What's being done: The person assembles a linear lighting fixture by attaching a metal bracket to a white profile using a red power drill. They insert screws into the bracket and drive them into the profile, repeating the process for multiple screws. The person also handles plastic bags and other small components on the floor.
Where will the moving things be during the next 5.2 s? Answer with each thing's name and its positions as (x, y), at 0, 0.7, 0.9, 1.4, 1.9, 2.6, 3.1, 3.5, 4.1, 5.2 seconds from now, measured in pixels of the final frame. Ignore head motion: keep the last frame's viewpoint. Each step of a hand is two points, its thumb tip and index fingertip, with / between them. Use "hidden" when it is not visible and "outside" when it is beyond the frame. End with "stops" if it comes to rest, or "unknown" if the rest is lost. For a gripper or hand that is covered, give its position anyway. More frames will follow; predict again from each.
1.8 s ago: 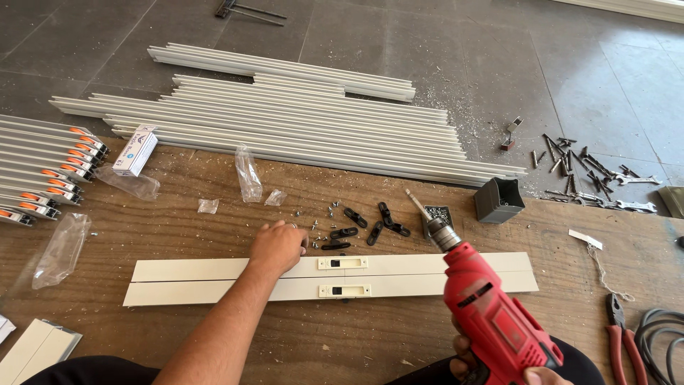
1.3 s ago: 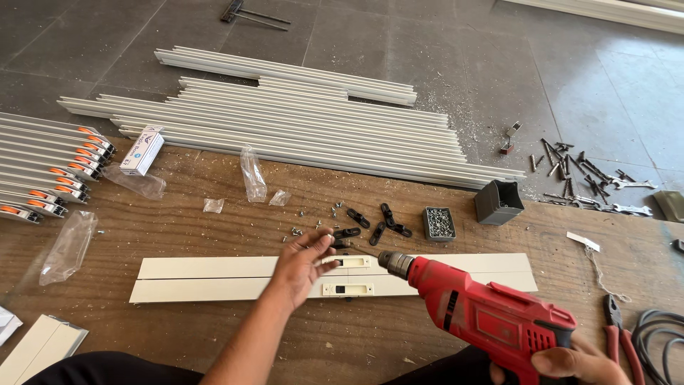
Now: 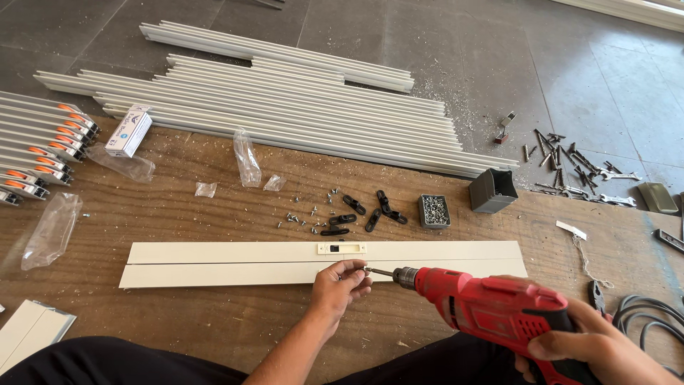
red power drill: (497, 308) (494, 313) (490, 308) (486, 303) (483, 303) (481, 304) (467, 298) (459, 288) (409, 264) (394, 267)
small silver screw: (364, 268) (362, 283) (362, 279) (365, 277) (366, 278) (367, 282) (365, 281) (365, 282) (360, 283) (358, 280)
left hand: (362, 272)/(366, 264) (369, 287)/(369, 280) (370, 286)/(367, 277) (367, 283)/(364, 275) (366, 283)/(358, 276) (367, 286)/(360, 280) (366, 286)/(358, 281) (366, 287)/(359, 283) (363, 289)/(359, 274) (359, 289)/(356, 273)
right hand: (535, 344)/(529, 311) (531, 343)/(523, 303) (524, 340)/(515, 297) (520, 334)/(509, 300) (510, 336)/(503, 290) (509, 339)/(495, 290) (492, 325)/(476, 281) (481, 313)/(469, 273) (419, 301)/(409, 251) (409, 301)/(394, 244)

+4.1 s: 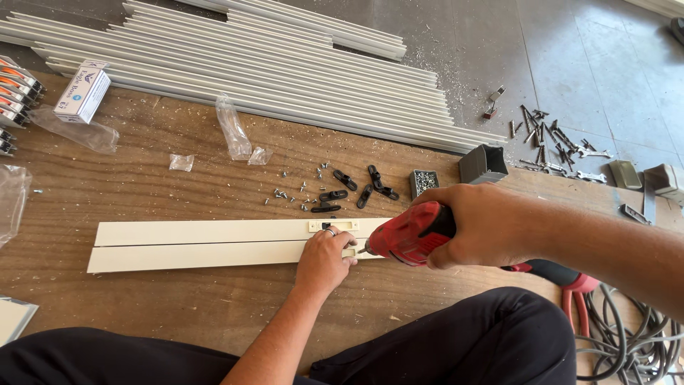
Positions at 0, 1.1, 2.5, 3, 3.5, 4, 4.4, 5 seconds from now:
red power drill: (417, 235) (402, 238) (425, 239) (358, 232) (336, 231) (390, 230) (368, 231) (359, 227)
left hand: (357, 260)/(352, 245) (352, 260)/(349, 244) (313, 259)/(309, 242) (312, 259)/(309, 244) (313, 261)/(303, 247) (317, 264)/(307, 245) stops
right hand: (430, 273)/(415, 222) (419, 273)/(401, 214) (426, 265)/(417, 223) (379, 266)/(363, 227) (363, 262)/(358, 221) (391, 257)/(388, 212) (375, 263)/(366, 214) (363, 256)/(364, 220)

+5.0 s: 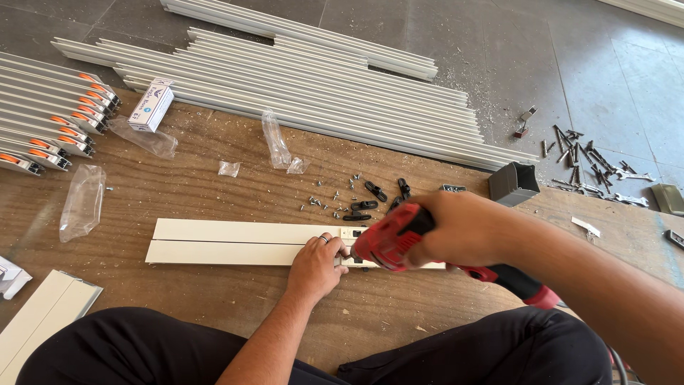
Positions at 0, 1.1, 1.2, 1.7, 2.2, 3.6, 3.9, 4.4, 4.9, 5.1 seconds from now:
red power drill: (399, 237) (404, 228) (439, 246) (475, 269) (475, 263) (417, 237) (374, 235) (374, 237) (364, 243) (368, 238)
small silver screw: hidden hidden hidden (304, 202) (343, 218) (348, 253) (343, 253) (343, 253) hidden hidden
left hand: (349, 273)/(342, 256) (341, 270)/(341, 252) (336, 253)/(337, 235) (304, 201)/(301, 201) (336, 220)/(342, 217) (339, 264)/(349, 254) (337, 267)/(346, 252) (337, 272)/(345, 254) (342, 269)/(342, 245) (342, 268)/(342, 245)
right hand: (402, 264)/(402, 231) (415, 251)/(406, 223) (444, 268)/(432, 236) (484, 288)/(486, 271) (488, 282)/(483, 264) (418, 263)/(419, 218) (393, 267)/(386, 229) (399, 271)/(377, 218) (399, 271)/(370, 232) (398, 269)/(373, 229)

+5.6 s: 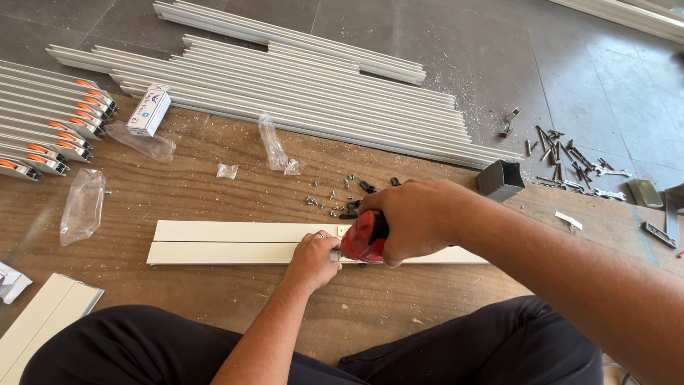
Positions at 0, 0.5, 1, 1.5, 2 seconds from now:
red power drill: (367, 236) (379, 227) (393, 233) (415, 236) (487, 259)
left hand: (340, 267)/(340, 246) (342, 263)/(341, 249) (343, 262)/(339, 253) (347, 260)/(339, 254) (310, 211)/(311, 207)
right hand: (399, 267)/(371, 224) (384, 246)/(386, 219) (388, 256)/(389, 226) (411, 257)/(411, 235) (513, 266)/(498, 263)

